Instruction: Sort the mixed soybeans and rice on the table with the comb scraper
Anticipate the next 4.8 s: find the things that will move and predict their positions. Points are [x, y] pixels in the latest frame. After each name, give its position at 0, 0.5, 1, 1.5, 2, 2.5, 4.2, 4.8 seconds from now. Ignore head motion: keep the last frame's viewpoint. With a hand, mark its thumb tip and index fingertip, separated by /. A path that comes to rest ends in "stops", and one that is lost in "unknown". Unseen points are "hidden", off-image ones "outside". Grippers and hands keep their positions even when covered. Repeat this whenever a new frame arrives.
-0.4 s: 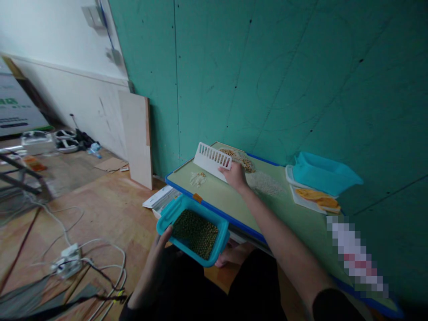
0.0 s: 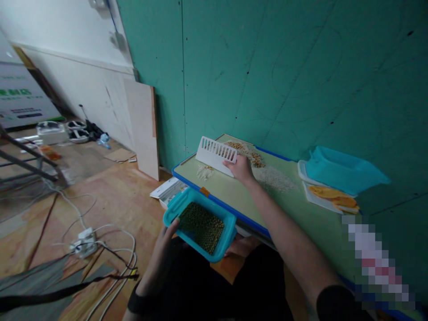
white slotted comb scraper: [216, 156] [214, 159] [212, 161] [210, 164] [209, 165] [208, 167] [220, 176] [216, 169]
right hand: [224, 163]/[226, 162] [223, 166]/[223, 163] [220, 167]/[220, 164] [218, 170]/[219, 168] [217, 171]/[218, 168] [217, 174]/[218, 171] [231, 184]/[230, 180] [223, 177]/[226, 173]

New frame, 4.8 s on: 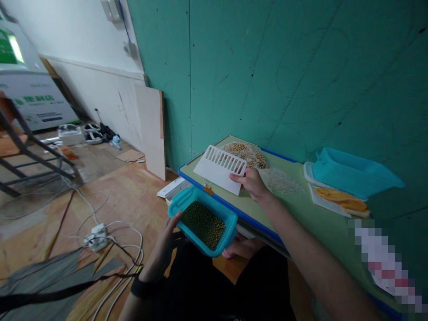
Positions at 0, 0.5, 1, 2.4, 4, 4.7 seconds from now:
teal plastic container of soybeans: [203, 221] [203, 221] [203, 221] [188, 211] stops
white slotted comb scraper: [220, 169] [214, 173] [214, 172] [209, 169] [229, 166] [225, 169]
left hand: [181, 211]/[183, 210] [180, 211]/[183, 210] [179, 213]/[183, 211] [165, 205]/[173, 206] stops
right hand: [227, 176]/[229, 174] [222, 180]/[223, 176] [222, 179]/[223, 177] [214, 174]/[217, 172] [234, 171]/[236, 170] [230, 174]/[232, 172]

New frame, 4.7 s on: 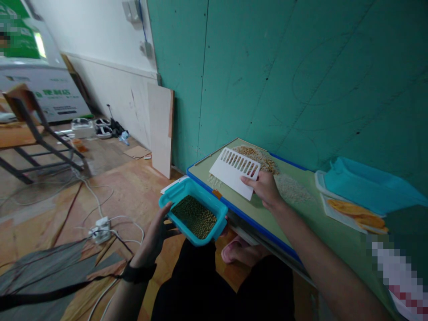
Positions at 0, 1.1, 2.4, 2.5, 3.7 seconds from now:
teal plastic container of soybeans: [193, 211] [192, 209] [197, 224] [197, 224] [207, 226]
white slotted comb scraper: [235, 172] [225, 178] [207, 171] [208, 171] [264, 185]
left hand: [171, 204]/[178, 206] [169, 202]/[176, 206] [179, 213]/[183, 215] [179, 213]/[183, 215] [188, 216]/[191, 216]
right hand: [240, 178]/[241, 176] [232, 184]/[233, 185] [201, 183]/[203, 179] [201, 183]/[203, 181] [283, 205]/[276, 200]

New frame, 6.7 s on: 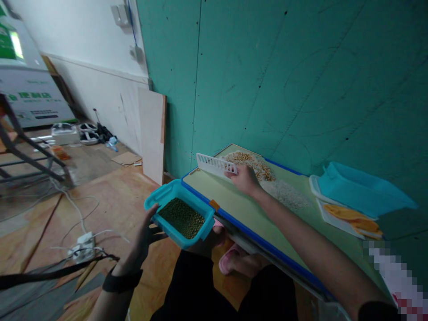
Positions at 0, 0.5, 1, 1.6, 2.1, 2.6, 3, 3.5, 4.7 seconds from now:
teal plastic container of soybeans: [181, 214] [179, 211] [179, 211] [195, 240] [198, 240] stops
white slotted comb scraper: [217, 168] [213, 173] [205, 187] [246, 164] [234, 158] [233, 160] [232, 160] [233, 160] [250, 169]
left hand: [159, 206]/[163, 210] [157, 203]/[161, 206] [156, 203]/[163, 208] [171, 228]/[179, 231] [173, 229]/[177, 228] [173, 229]/[177, 228] [176, 228]/[180, 231] [176, 228]/[177, 230] [177, 228]/[176, 232]
right hand: [226, 174]/[225, 173] [223, 180]/[223, 181] [217, 193]/[213, 193] [251, 172]/[253, 172] [240, 165]/[242, 164] [239, 167]/[241, 165] [239, 167]/[241, 165] [240, 168]/[241, 167] [258, 185]/[256, 187]

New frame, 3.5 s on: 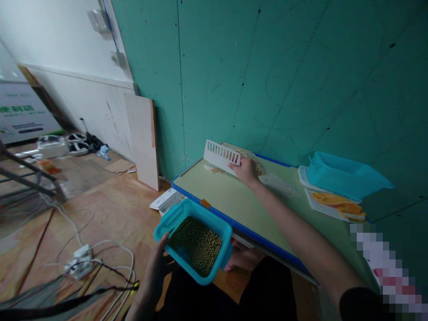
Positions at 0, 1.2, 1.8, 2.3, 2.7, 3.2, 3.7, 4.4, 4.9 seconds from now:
teal plastic container of soybeans: [194, 241] [194, 240] [195, 240] [201, 244] [207, 246] [202, 246] stops
white slotted comb scraper: [222, 158] [238, 165] [262, 163] [260, 179] [248, 171] [239, 164] [237, 165] [232, 162] [229, 162]
right hand: [229, 165]/[230, 164] [247, 180]/[246, 183] [264, 169]/[264, 168] [263, 187]/[261, 190] [250, 179]/[250, 185] [243, 173]/[244, 176] [243, 176]/[245, 178] [239, 171]/[241, 172] [236, 169]/[238, 170]

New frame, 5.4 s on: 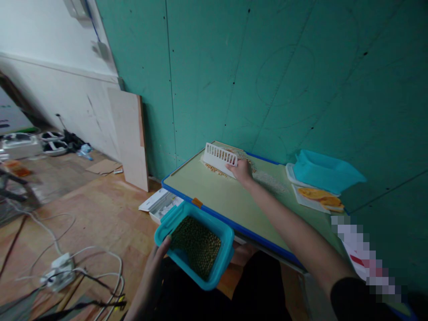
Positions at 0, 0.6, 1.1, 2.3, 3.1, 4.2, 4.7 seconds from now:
teal plastic container of soybeans: [195, 243] [195, 244] [195, 244] [192, 242] [168, 218] [182, 229] [195, 236]
white slotted comb scraper: [220, 160] [220, 160] hidden [220, 167] [191, 170] [206, 187] [223, 208]
left hand: [171, 233]/[173, 230] [171, 233]/[173, 230] [171, 233]/[173, 229] [165, 232]/[169, 230] [141, 214]/[150, 218] [151, 225]/[161, 222] [167, 225]/[174, 224]

